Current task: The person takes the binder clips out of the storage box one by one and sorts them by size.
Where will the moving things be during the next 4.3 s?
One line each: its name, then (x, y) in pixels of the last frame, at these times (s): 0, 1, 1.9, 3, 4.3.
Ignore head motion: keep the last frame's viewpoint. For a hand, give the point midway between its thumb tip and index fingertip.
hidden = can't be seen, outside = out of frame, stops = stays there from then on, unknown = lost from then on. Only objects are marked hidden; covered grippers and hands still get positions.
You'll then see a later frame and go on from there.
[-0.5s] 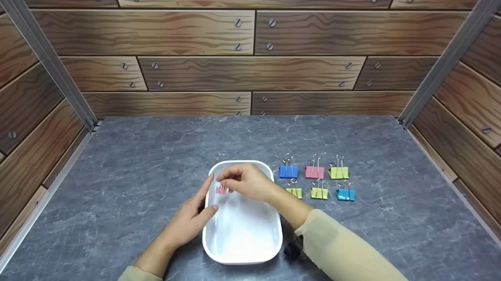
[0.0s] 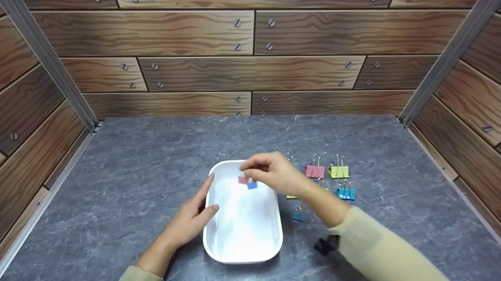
small pink binder clip: (243, 180) (321, 203) (322, 214) stops
right hand: (250, 175) (324, 198) (325, 210) (326, 191) (257, 170)

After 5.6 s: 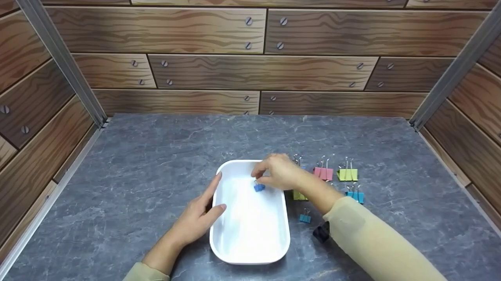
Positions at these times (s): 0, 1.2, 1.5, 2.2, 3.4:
small blue binder clip: (259, 187) (259, 178) (260, 176) (292, 174) (357, 220)
right hand: (261, 182) (264, 175) (266, 172) (297, 167) (358, 214)

